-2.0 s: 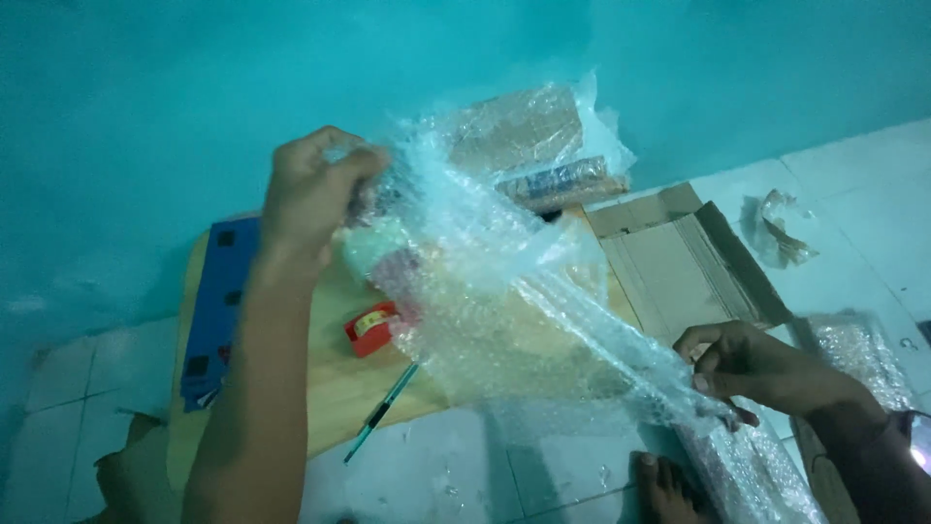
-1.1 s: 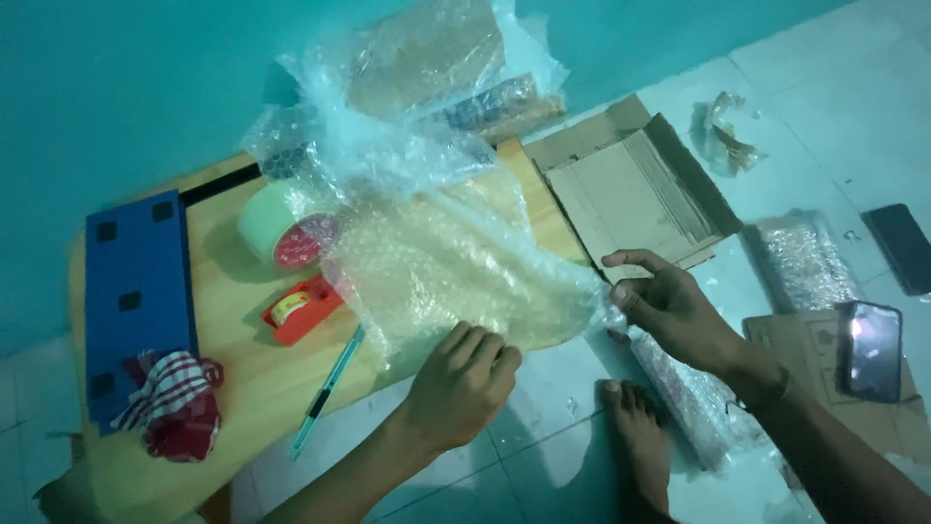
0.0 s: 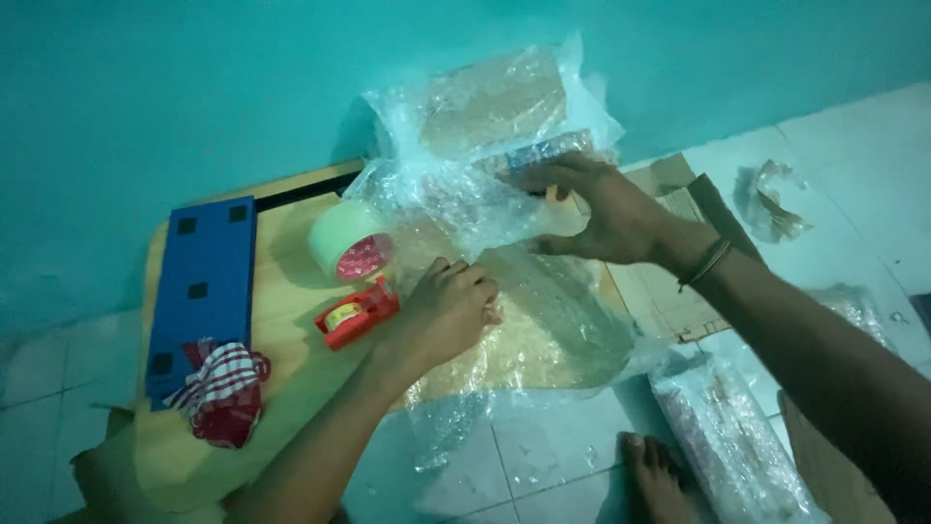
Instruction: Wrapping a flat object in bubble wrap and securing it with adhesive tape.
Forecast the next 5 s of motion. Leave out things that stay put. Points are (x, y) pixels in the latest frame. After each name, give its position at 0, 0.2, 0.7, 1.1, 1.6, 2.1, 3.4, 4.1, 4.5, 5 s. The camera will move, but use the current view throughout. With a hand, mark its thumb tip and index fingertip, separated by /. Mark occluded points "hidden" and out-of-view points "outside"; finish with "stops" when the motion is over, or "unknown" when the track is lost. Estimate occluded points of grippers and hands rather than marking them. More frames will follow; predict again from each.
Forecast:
clear bubble wrap sheet: (502, 298) (502, 287) (512, 273) (518, 270) (526, 270) (518, 262) (530, 275) (550, 302) (546, 289) (527, 270)
left hand: (494, 308)/(493, 298) (491, 307)/(492, 302) (491, 310)/(476, 319) (462, 161)/(461, 132) (449, 140)/(453, 127) (441, 133)/(447, 131) (592, 220)/(597, 141) (584, 174)/(592, 153) (557, 113)/(565, 93) (657, 265)/(634, 247)
right hand: (537, 243)/(521, 182) (546, 186)/(539, 174) (566, 131)/(592, 111) (494, 148)/(510, 109) (485, 152)/(490, 135) (580, 135)/(571, 101) (601, 202)/(608, 194) (631, 211)/(627, 184) (632, 300)/(650, 278) (616, 251)/(612, 255)

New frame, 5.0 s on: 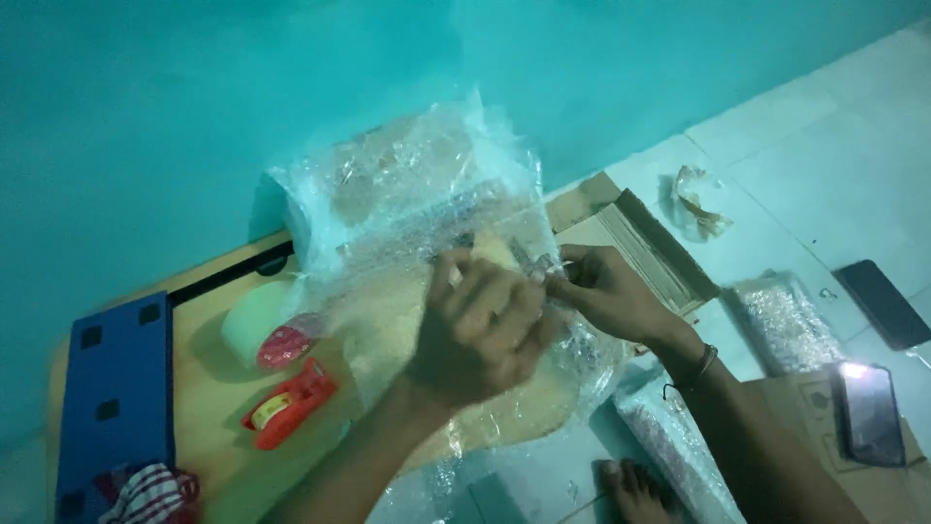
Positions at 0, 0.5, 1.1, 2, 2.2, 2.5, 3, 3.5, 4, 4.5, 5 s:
clear bubble wrap sheet: (458, 320) (461, 319) (460, 305) (472, 307) (470, 304) (468, 305) (477, 312) (484, 333) (486, 335) (488, 333) (475, 317)
left hand: (565, 310)/(544, 292) (558, 372)/(543, 328) (557, 375)/(536, 333) (555, 369)/(538, 326) (557, 373)/(538, 327) (552, 369)/(536, 322) (570, 360)/(560, 292) (528, 263)/(540, 260) (554, 279)/(557, 267) (568, 247)/(564, 240) (607, 307)/(605, 318)
right hand: (539, 286)/(539, 288) (561, 281)/(553, 271) (577, 344)/(589, 314) (603, 294)/(593, 295) (611, 299)/(599, 310) (602, 358)/(598, 357) (596, 323)/(598, 343) (606, 341)/(599, 345) (633, 316)/(618, 313) (615, 339)/(611, 324) (614, 343)/(603, 334)

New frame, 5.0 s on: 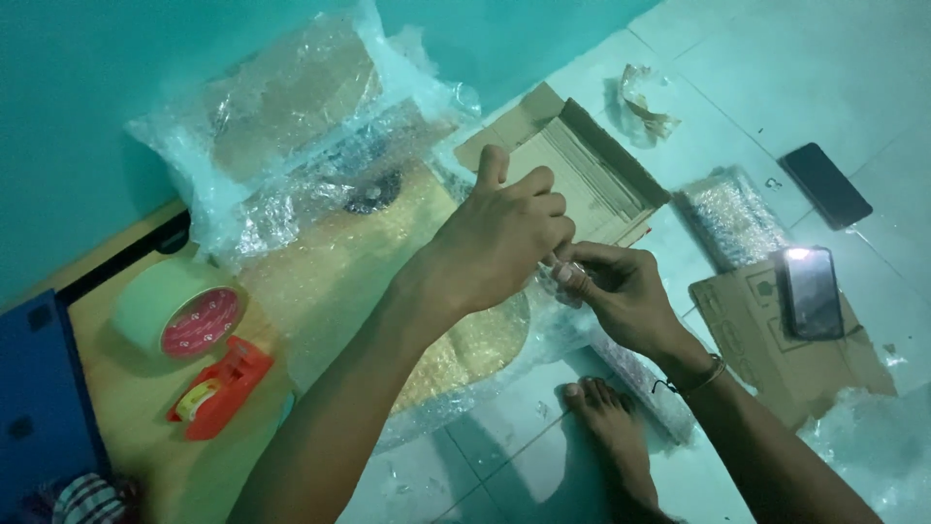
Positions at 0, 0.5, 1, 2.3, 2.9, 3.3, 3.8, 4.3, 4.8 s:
left hand: (546, 240)/(544, 252) (535, 224)/(554, 223) (491, 314)/(475, 252) (537, 389)/(521, 380) (518, 394)/(517, 388) (504, 389)/(511, 390) (533, 450)/(503, 408) (515, 401)/(502, 386) (498, 405)/(483, 400)
right hand: (558, 276)/(547, 268) (563, 257)/(551, 253) (594, 245)/(591, 241) (555, 367)/(534, 370) (547, 363)/(572, 400) (535, 374)/(528, 365) (538, 376)/(541, 369) (541, 391)/(542, 381) (549, 388)/(537, 375)

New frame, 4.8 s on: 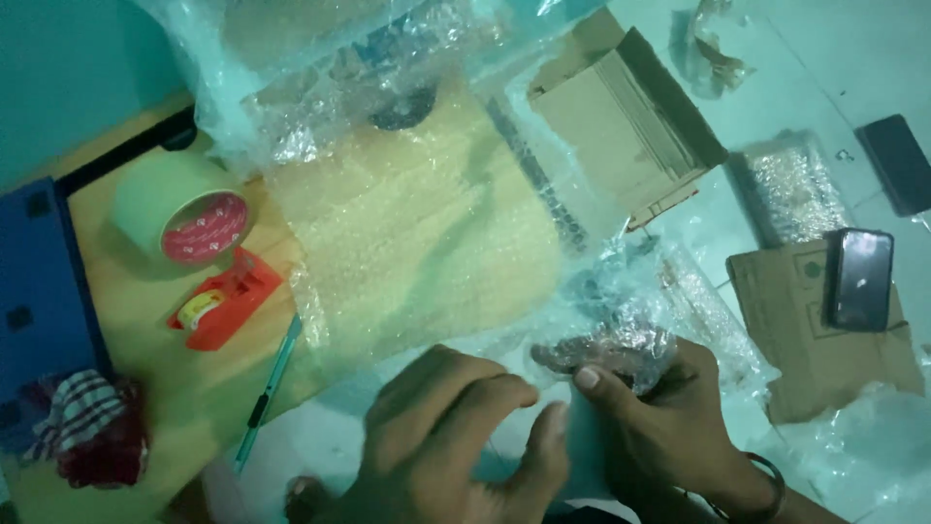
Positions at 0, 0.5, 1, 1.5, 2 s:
left hand: (555, 419)/(536, 410) (536, 396)/(530, 380) (523, 399)/(518, 381) (549, 400)/(539, 369) (536, 391)/(531, 377)
right hand: (588, 378)/(575, 360) (583, 378)/(585, 381) (576, 377)/(576, 373) (576, 372)/(586, 364) (575, 376)/(580, 363)

